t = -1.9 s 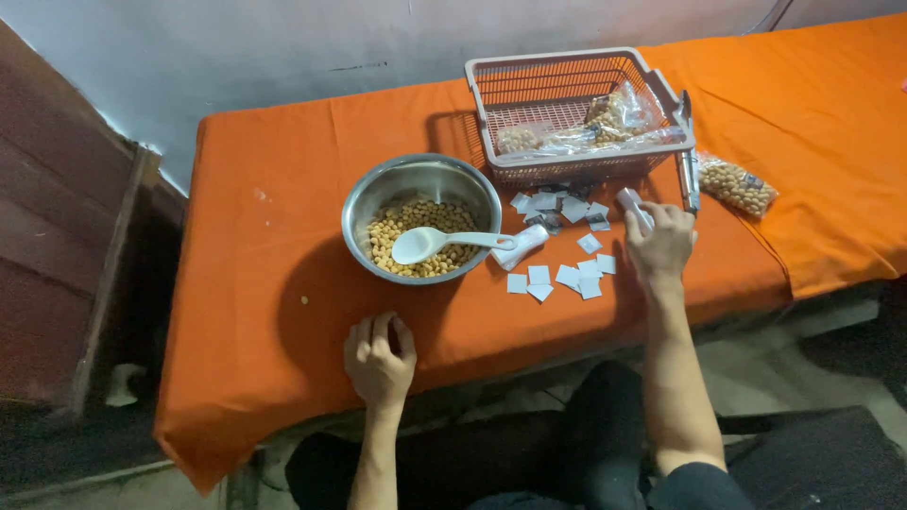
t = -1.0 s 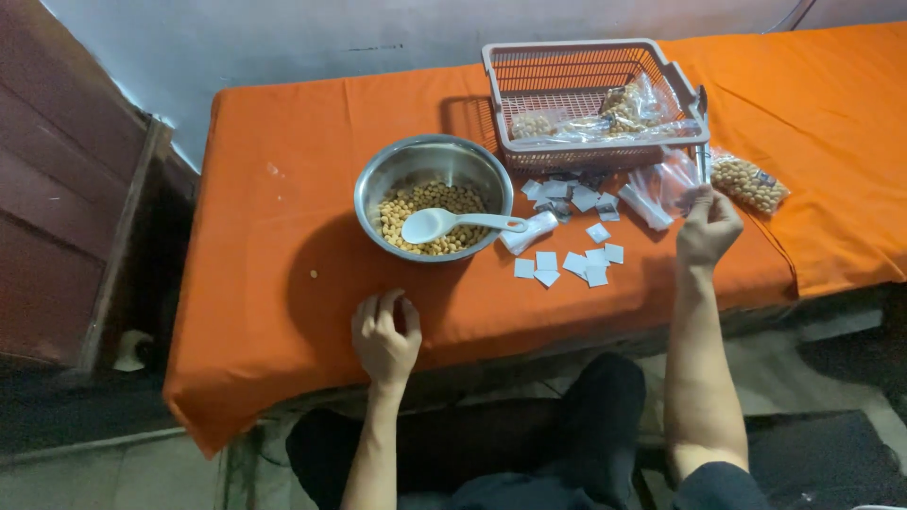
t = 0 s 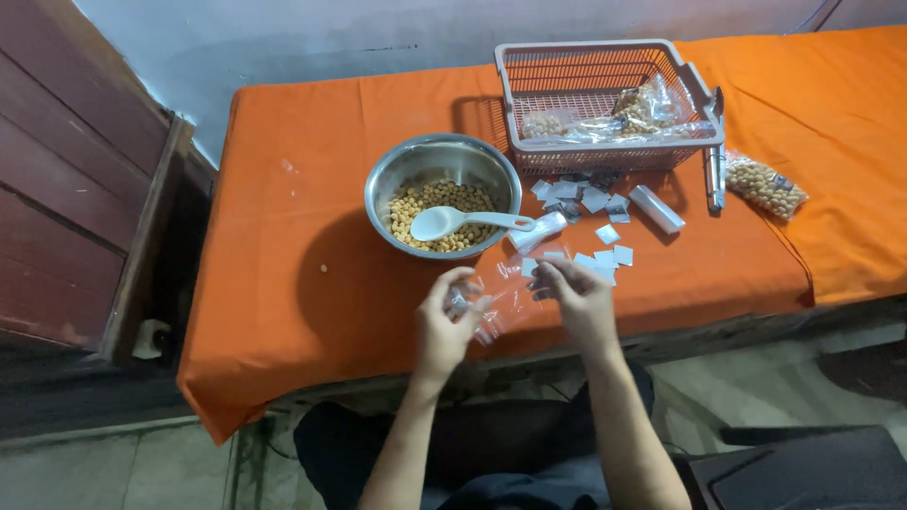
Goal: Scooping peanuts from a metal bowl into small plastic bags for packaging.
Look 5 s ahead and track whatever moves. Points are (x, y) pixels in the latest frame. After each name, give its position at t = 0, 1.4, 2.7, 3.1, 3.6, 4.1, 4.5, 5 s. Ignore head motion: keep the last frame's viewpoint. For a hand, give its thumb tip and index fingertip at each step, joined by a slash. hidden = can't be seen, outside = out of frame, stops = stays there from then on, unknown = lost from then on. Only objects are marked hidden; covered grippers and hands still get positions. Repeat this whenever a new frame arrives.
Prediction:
small clear plastic bag: (499, 295) (480, 291) (474, 327) (444, 331) (463, 326) (458, 320) (458, 331) (450, 331)
left hand: (491, 298)/(471, 270) (467, 298)/(413, 265) (475, 316)/(412, 272) (480, 322)/(454, 267) (485, 330)/(470, 283) (468, 314)/(451, 279) (468, 321)/(459, 293) (480, 346)/(461, 295)
right hand: (544, 266)/(538, 261) (537, 270)/(525, 278) (506, 286)/(514, 301) (505, 294)/(506, 269) (492, 317)/(469, 310) (464, 340)/(462, 333) (466, 350)/(486, 349) (476, 336)/(474, 318)

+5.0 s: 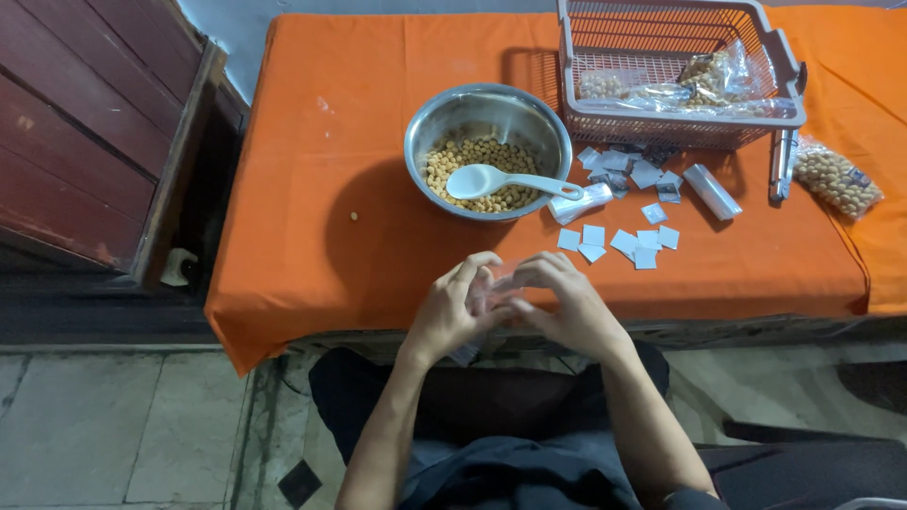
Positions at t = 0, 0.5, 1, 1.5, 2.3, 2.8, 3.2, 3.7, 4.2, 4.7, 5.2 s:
small clear plastic bag: (486, 297) (490, 291) (492, 290) (473, 293) (432, 262) (428, 249) (432, 244) (429, 244) (426, 239) (384, 237) (402, 213)
white plastic spoon: (505, 180) (505, 180) (505, 180) (505, 180) (505, 180) (512, 158) (483, 156) (533, 157) (528, 176) (549, 166) (539, 139)
left hand: (515, 317)/(501, 262) (451, 278)/(463, 304) (466, 298)/(465, 290) (460, 304)/(447, 276) (476, 262)/(444, 230) (462, 251)/(417, 208) (460, 252)/(411, 206) (458, 248)/(413, 200) (460, 241)/(414, 191) (474, 213)/(427, 149) (490, 192)/(457, 128)
right hand: (513, 306)/(513, 287) (551, 291)/(548, 264) (542, 282)/(533, 272) (519, 298)/(497, 266) (512, 271)/(496, 247) (529, 171)/(541, 164) (500, 160)/(497, 159) (555, 163)/(549, 157) (537, 178)/(538, 167) (561, 166)/(566, 155) (557, 139)/(560, 125)

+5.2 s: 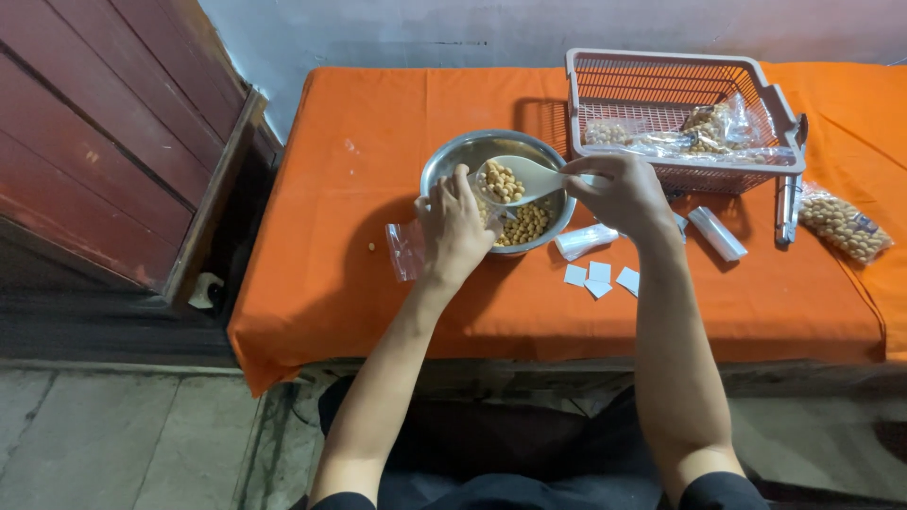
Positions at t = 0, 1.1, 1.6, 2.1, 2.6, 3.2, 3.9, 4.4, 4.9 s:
small clear plastic bag: (414, 244) (422, 238) (456, 213) (457, 218) (458, 244) (475, 269) (482, 293) stops
white plastic spoon: (541, 178) (518, 176) (537, 186) (533, 210) stops
left hand: (496, 226)/(466, 168) (493, 205)/(452, 151) (480, 201)/(430, 161) (482, 213)/(433, 173) (495, 278)/(451, 225) (438, 260)/(434, 243) (458, 279)/(460, 262) (455, 274)/(461, 270) (458, 280)/(464, 262)
right hand: (558, 179)/(561, 166) (537, 185)/(545, 178) (555, 192)/(563, 193) (478, 221)/(483, 209) (476, 242)/(484, 221) (495, 246)/(497, 228) (499, 269)/(502, 255) (490, 286)/(488, 261) (481, 293)/(481, 263)

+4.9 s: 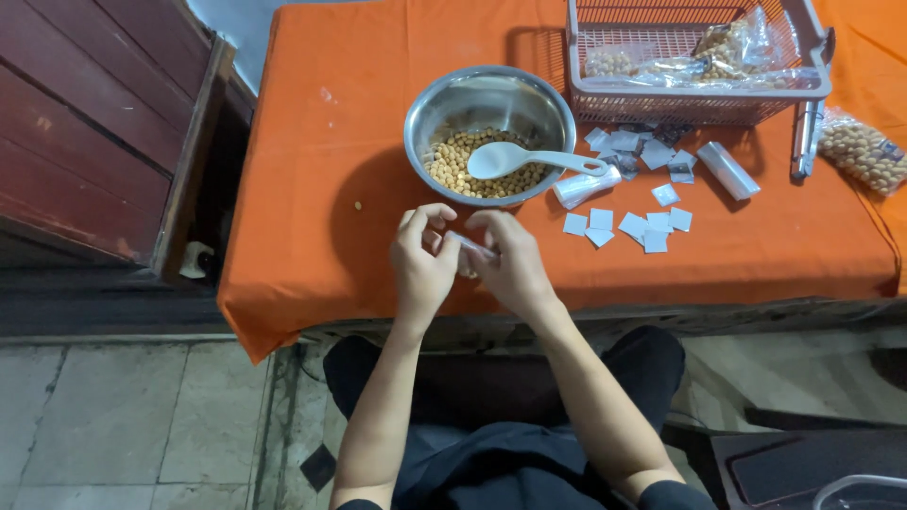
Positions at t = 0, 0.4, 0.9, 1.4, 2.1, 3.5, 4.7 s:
small clear plastic bag: (471, 254) (472, 250) (467, 239) (464, 243) (473, 240) (454, 244) (462, 243)
white plastic spoon: (526, 157) (526, 157) (526, 157) (526, 157) (526, 157) (526, 157) (498, 165)
left hand: (446, 239)/(451, 219) (448, 243)/(467, 242) (440, 226)/(426, 213) (440, 228)/(434, 224) (461, 256)/(466, 231) (476, 282)/(461, 228) (487, 277)/(465, 223)
right hand: (471, 251)/(470, 220) (494, 243)/(494, 228) (481, 231)/(490, 223) (490, 243)/(496, 228) (498, 226)/(508, 221) (448, 250)/(457, 251) (503, 176)/(498, 160)

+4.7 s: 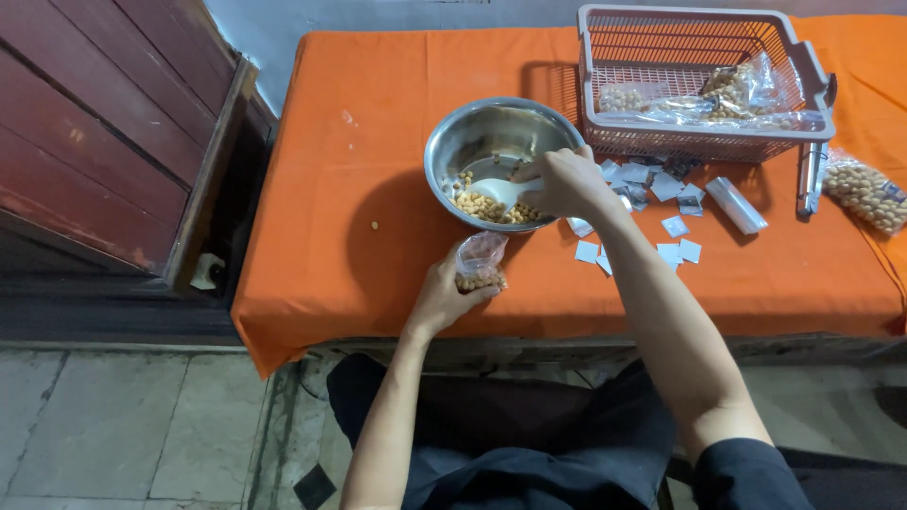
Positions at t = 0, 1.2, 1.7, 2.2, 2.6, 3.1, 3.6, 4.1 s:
white plastic spoon: (516, 190) (550, 192) (548, 193) (548, 192) (547, 193) (548, 186) (545, 195) (540, 196)
left hand: (504, 298)/(484, 245) (497, 271)/(489, 268) (497, 282)/(481, 275) (469, 245)/(465, 236) (469, 240)/(460, 239) (453, 247)/(467, 246) (487, 251)/(469, 256) (485, 249)/(471, 250)
right hand: (521, 200)/(516, 185) (563, 205)/(561, 180) (562, 205)/(559, 181) (564, 204)/(561, 183) (562, 206)/(560, 184) (558, 200)/(566, 175) (555, 207)/(558, 185) (556, 212)/(558, 186)

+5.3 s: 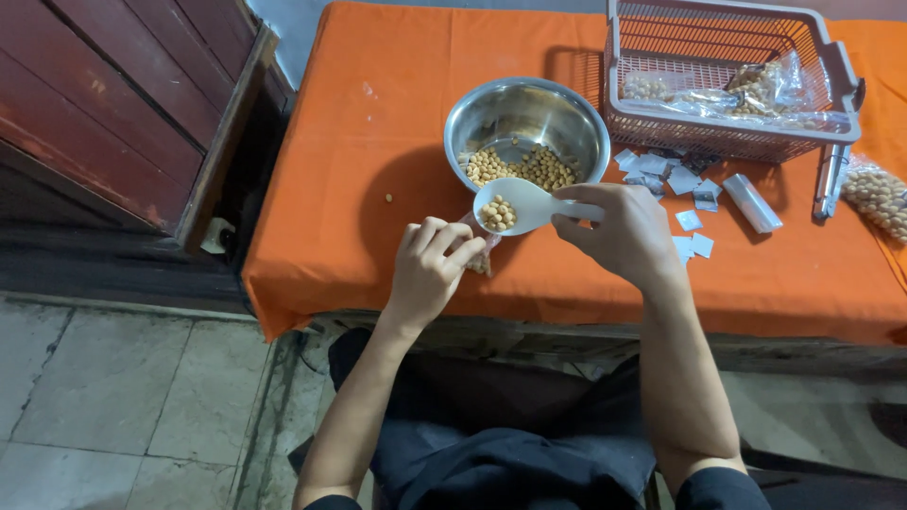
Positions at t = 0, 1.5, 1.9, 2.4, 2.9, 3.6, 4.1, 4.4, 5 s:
small clear plastic bag: (479, 248) (480, 250) (473, 235) (466, 223) (474, 227) (473, 233) (466, 227) (468, 225) (472, 240)
white plastic spoon: (539, 207) (525, 212) (524, 193) (551, 167) (529, 179) (562, 169) (563, 169) (541, 179) (512, 201)
left hand: (465, 250)/(478, 246) (474, 237)/(476, 245) (465, 230)/(465, 240) (483, 240)/(473, 217) (488, 261)/(479, 231) (464, 260)/(469, 233) (460, 238)/(469, 237) (460, 239)/(464, 237) (455, 232)/(459, 240)
right hand: (555, 219)/(557, 194) (542, 223)/(544, 208) (527, 216)/(547, 196) (560, 182)/(569, 169) (530, 186)/(544, 184) (570, 180)/(570, 165) (577, 173)/(579, 163) (561, 202)/(561, 181) (525, 212)/(529, 194)

